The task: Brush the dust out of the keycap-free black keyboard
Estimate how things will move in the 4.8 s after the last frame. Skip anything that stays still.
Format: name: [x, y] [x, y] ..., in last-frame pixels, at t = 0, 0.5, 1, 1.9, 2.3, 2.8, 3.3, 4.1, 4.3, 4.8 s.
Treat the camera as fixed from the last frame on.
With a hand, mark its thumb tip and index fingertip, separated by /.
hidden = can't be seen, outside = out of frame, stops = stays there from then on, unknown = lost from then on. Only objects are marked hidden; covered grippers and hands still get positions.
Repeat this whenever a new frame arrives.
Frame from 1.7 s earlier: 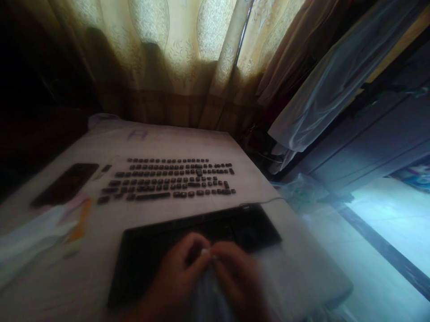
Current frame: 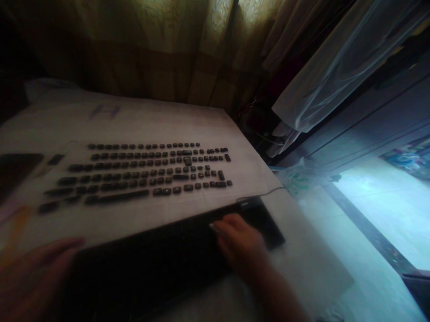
crumpled white tissue: [214, 228] [212, 229] [212, 233] [210, 240] [210, 241] [209, 243] [205, 232] [210, 234] stops
right hand: [223, 231]/[211, 227] [222, 238]/[210, 236] [222, 240]/[212, 242] [212, 244]/[201, 238] [210, 243]/[203, 243] [212, 246]/[201, 243] [212, 237]/[205, 235] [210, 232]/[209, 234] stops

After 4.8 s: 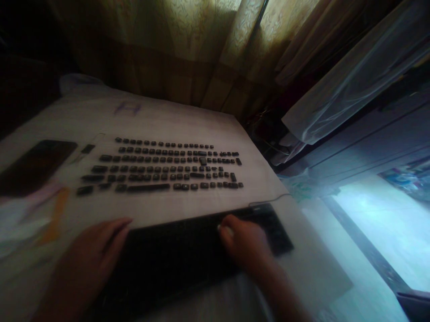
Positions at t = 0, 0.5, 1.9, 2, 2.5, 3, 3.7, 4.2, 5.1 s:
crumpled white tissue: [224, 230] [220, 229] [212, 231] [212, 232] [217, 233] [200, 240] [210, 233] [221, 232] [230, 238]
right hand: [224, 227]/[223, 230] [217, 227]/[215, 229] [209, 228]/[208, 231] [209, 230]/[208, 233] [212, 234]/[209, 235] [199, 240]/[198, 241] [210, 233]/[210, 232] [221, 232]/[220, 230] [224, 239]/[220, 232]

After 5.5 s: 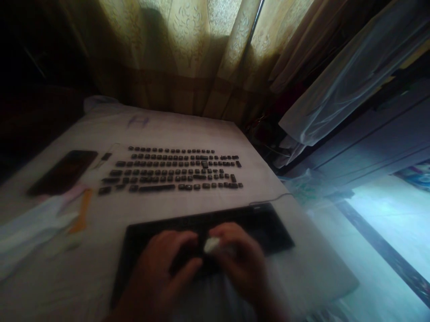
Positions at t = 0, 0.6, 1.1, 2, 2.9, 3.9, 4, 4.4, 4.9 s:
crumpled white tissue: [214, 245] [217, 255] [210, 224] [215, 231] [205, 231] [197, 231] [196, 231] [198, 235] [199, 232]
left hand: [196, 256]/[195, 241] [189, 250]/[192, 251] [144, 217]/[141, 214] [147, 218]/[149, 215] stops
right hand: [214, 244]/[218, 249] [220, 252]/[214, 253] [217, 226]/[209, 228] [216, 231]/[210, 235] [207, 231]/[201, 235] [201, 233]/[193, 234] [200, 233]/[192, 234] [199, 236]/[194, 238] [199, 231]/[196, 233]

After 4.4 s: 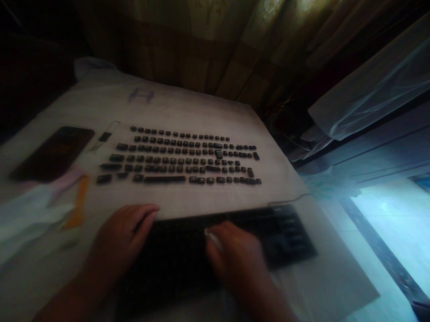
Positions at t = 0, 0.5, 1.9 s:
right hand: [214, 238]/[207, 240] [213, 231]/[209, 234] [206, 231]/[202, 233]

